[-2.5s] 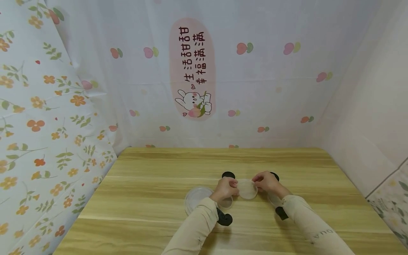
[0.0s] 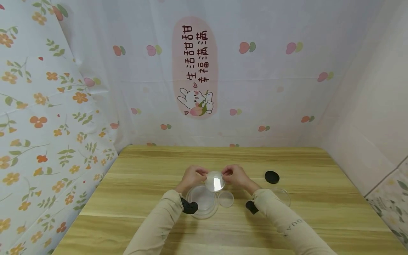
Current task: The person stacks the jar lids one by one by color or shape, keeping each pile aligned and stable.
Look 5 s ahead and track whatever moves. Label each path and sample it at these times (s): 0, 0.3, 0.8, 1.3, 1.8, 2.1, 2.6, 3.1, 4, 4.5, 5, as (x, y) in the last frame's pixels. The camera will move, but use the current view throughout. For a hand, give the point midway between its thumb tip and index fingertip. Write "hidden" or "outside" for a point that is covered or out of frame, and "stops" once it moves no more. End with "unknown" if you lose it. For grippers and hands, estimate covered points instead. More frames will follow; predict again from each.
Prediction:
medium translucent plastic lid: (215, 181) (211, 186) (204, 190) (204, 194) (203, 195) stops
left hand: (208, 177) (205, 179) (200, 184) (199, 188) (199, 190) (198, 190) (198, 189) (198, 186) (224, 178) (248, 182) (265, 188)
right hand: (225, 177) (221, 180) (215, 184) (214, 188) (213, 190) (212, 190) (212, 190) (216, 187) (243, 183) (261, 178) (278, 179)

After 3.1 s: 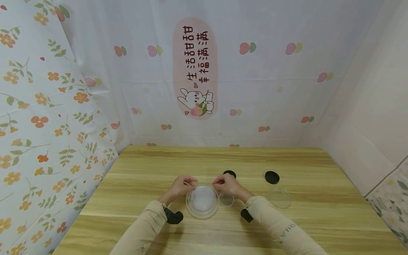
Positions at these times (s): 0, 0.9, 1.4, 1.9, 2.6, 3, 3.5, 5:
thin clear plastic lid: (280, 198) (280, 198) (280, 198) (280, 198) (280, 198) (281, 197) (277, 197) (263, 195)
left hand: (198, 186) (225, 178) (248, 182) (265, 188) (273, 194) (273, 197) (270, 198) (255, 192)
right hand: (216, 187) (243, 183) (261, 178) (278, 179) (289, 189) (287, 191) (283, 192) (271, 189)

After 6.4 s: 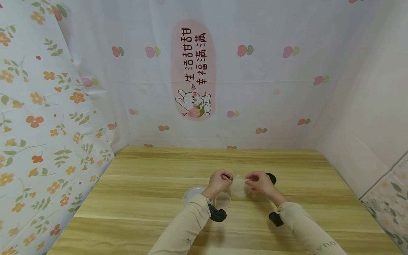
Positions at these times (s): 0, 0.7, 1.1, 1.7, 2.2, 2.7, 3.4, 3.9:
thin clear plastic lid: (239, 186) (218, 184) (210, 188) (200, 194) (199, 196) (199, 196) (200, 197) (203, 198)
left hand: (233, 181) (213, 179) (206, 183) (195, 188) (195, 191) (195, 191) (195, 189) (200, 184)
right hand: (248, 181) (229, 182) (221, 184) (210, 188) (209, 190) (208, 190) (208, 188) (219, 186)

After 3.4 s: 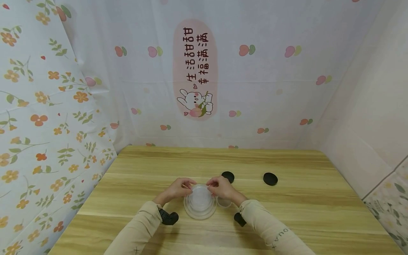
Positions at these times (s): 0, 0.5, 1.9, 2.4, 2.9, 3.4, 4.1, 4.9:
small translucent plastic lid: (224, 201) (224, 201) (224, 201) (224, 201) (225, 200) (226, 199) (228, 198) (238, 197)
left hand: (196, 189) (201, 183) (203, 187) (217, 182) (229, 184) (228, 189) (227, 193) (233, 193)
right hand: (209, 188) (220, 185) (231, 192) (231, 196) (231, 196) (232, 196) (235, 195) (244, 193)

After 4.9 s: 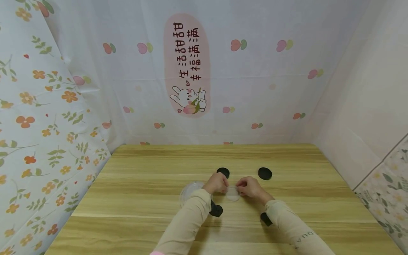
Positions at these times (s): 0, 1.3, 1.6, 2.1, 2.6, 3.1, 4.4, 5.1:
small translucent plastic lid: (233, 193) (238, 189) (238, 186) (233, 181) (222, 176) (209, 177) (196, 190) (196, 190)
left hand: (229, 189) (234, 186) (235, 183) (229, 178) (218, 173) (205, 174) (193, 188) (193, 186)
right hand: (239, 189) (245, 185) (246, 183) (241, 177) (229, 173) (216, 174) (203, 185) (203, 185)

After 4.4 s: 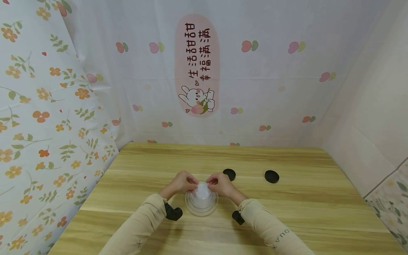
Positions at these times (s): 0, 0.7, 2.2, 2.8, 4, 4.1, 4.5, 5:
black jar lid: (272, 176) (272, 176) (272, 176) (272, 176) (271, 177) (271, 177) (267, 180) (261, 182)
left hand: (199, 187) (199, 186) (247, 182) (265, 185) (273, 181) (272, 182) (267, 182) (260, 184)
right hand: (210, 186) (210, 185) (265, 183) (283, 176) (281, 178) (281, 178) (276, 180) (269, 182)

